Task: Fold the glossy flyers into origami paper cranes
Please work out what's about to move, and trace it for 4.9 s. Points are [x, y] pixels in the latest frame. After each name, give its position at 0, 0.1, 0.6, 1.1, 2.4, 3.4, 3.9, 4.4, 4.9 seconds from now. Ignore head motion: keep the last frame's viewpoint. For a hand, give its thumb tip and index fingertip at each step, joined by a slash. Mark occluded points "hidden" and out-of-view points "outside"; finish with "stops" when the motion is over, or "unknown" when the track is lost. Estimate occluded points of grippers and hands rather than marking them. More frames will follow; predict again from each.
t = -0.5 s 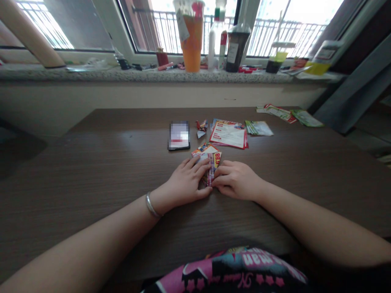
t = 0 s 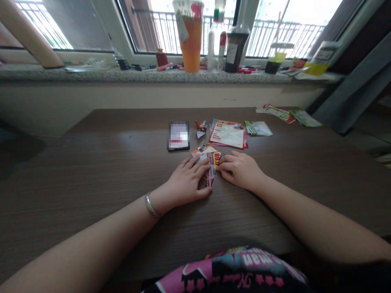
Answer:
left hand: [212, 190]/[212, 166] [212, 190]/[211, 166] [211, 192]/[212, 167] [212, 193]/[213, 168] [212, 196]/[215, 171] [210, 201]/[216, 175] [208, 183]/[215, 173] [207, 181]/[213, 181] [203, 187]/[211, 191]
right hand: [220, 171]/[218, 171] [221, 168]/[219, 169] [222, 164]/[220, 164] [224, 161]/[220, 160] [221, 161]/[225, 155] [233, 158]/[232, 154] [220, 167]/[214, 164] stops

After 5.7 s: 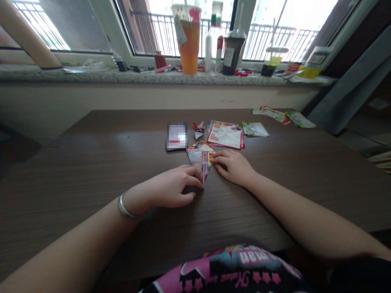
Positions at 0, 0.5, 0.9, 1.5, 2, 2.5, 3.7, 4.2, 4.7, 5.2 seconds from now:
partly folded glossy flyer: [202, 160] [202, 159] [202, 160] [203, 159] [203, 159] [203, 160] [202, 168] [203, 168] [207, 170] [208, 172]
left hand: [192, 195]/[206, 193] [193, 198]/[203, 198] [193, 190]/[202, 194] [194, 189]/[204, 190] [195, 186]/[205, 188] [195, 189]/[203, 194] [201, 191]/[199, 162] [202, 192]/[198, 161] [203, 190]/[198, 159] [201, 188]/[196, 152]

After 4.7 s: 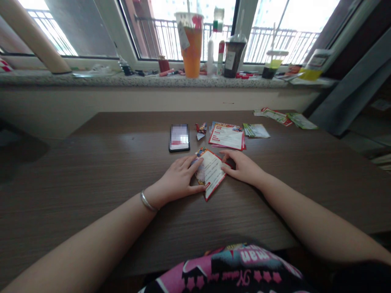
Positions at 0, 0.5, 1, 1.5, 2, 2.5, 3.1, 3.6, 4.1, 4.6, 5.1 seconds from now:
partly folded glossy flyer: [210, 170] [211, 172] [212, 171] [211, 174] [210, 176] [212, 179] [210, 175] [208, 177] [210, 176] [207, 173] [211, 169]
left hand: [206, 189]/[202, 160] [205, 187]/[200, 153] [194, 160]/[194, 148] [202, 178]/[206, 173] [211, 198]/[221, 188] [217, 199]/[219, 189] [216, 198]/[222, 183] [219, 202]/[224, 185] [220, 201]/[223, 188] [215, 196]/[220, 186] [216, 193]/[226, 184]
right hand: [223, 168]/[218, 155] [223, 173]/[215, 167] [224, 179]/[216, 169] [226, 188]/[216, 168] [232, 192]/[221, 182] [231, 187]/[224, 187] [228, 181]/[221, 180] [226, 177]/[223, 178] [226, 172]/[226, 171] [225, 166]/[226, 166] [228, 161]/[227, 154]

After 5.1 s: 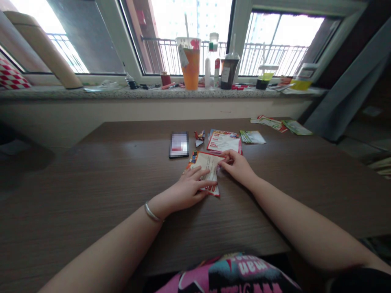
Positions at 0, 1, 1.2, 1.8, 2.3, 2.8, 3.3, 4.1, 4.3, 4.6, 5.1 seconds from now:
left hand: [208, 192]/[217, 184] [208, 191]/[212, 177] [207, 191]/[211, 175] [204, 191]/[208, 159] [203, 187]/[206, 158] [209, 188]/[203, 154] [205, 185]/[201, 152] [204, 176]/[200, 151] [205, 177]/[204, 154] [203, 175]/[205, 159] [207, 179]/[206, 160]
right hand: [219, 163]/[219, 158] [216, 171]/[219, 170] [216, 171]/[218, 171] [213, 164]/[217, 165] [212, 165]/[217, 167] [211, 172]/[213, 169] [211, 172]/[215, 168] [211, 171]/[211, 164] [210, 172]/[210, 166] [210, 172]/[211, 169] [210, 171]/[212, 170]

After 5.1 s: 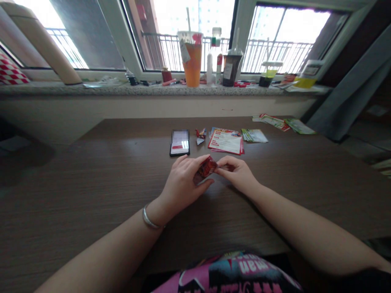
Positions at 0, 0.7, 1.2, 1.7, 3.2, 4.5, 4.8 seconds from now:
left hand: [209, 178]/[209, 159] [208, 171]/[201, 175] [204, 177]/[198, 157] [208, 192]/[209, 178] [205, 181]/[201, 183] [209, 180]/[200, 150] [209, 181]/[204, 153]
right hand: [213, 170]/[215, 169] [213, 171]/[214, 168] [217, 167]/[216, 157] [222, 175]/[217, 177] [214, 175]/[212, 175] [215, 174]/[211, 175] [216, 172]/[213, 173]

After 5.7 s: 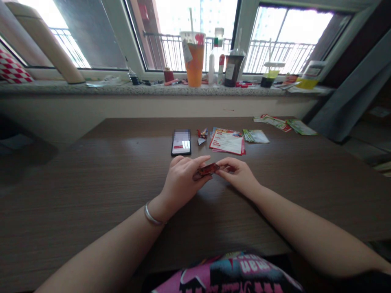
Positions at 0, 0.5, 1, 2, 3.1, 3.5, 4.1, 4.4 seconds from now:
partly folded glossy flyer: [206, 170] [208, 171] [207, 169] [209, 162] [207, 164] [206, 164] [207, 166] [208, 163]
left hand: [209, 175]/[209, 158] [209, 175]/[211, 171] [206, 179]/[209, 165] [200, 164]/[188, 145] [199, 166]/[197, 172] unknown
right hand: [215, 172]/[214, 168] [216, 171]/[214, 170] [218, 165]/[219, 165] [223, 163]/[223, 163] [226, 165]/[221, 164] [221, 167]/[218, 165] [219, 170]/[217, 170] [217, 168]/[216, 167]

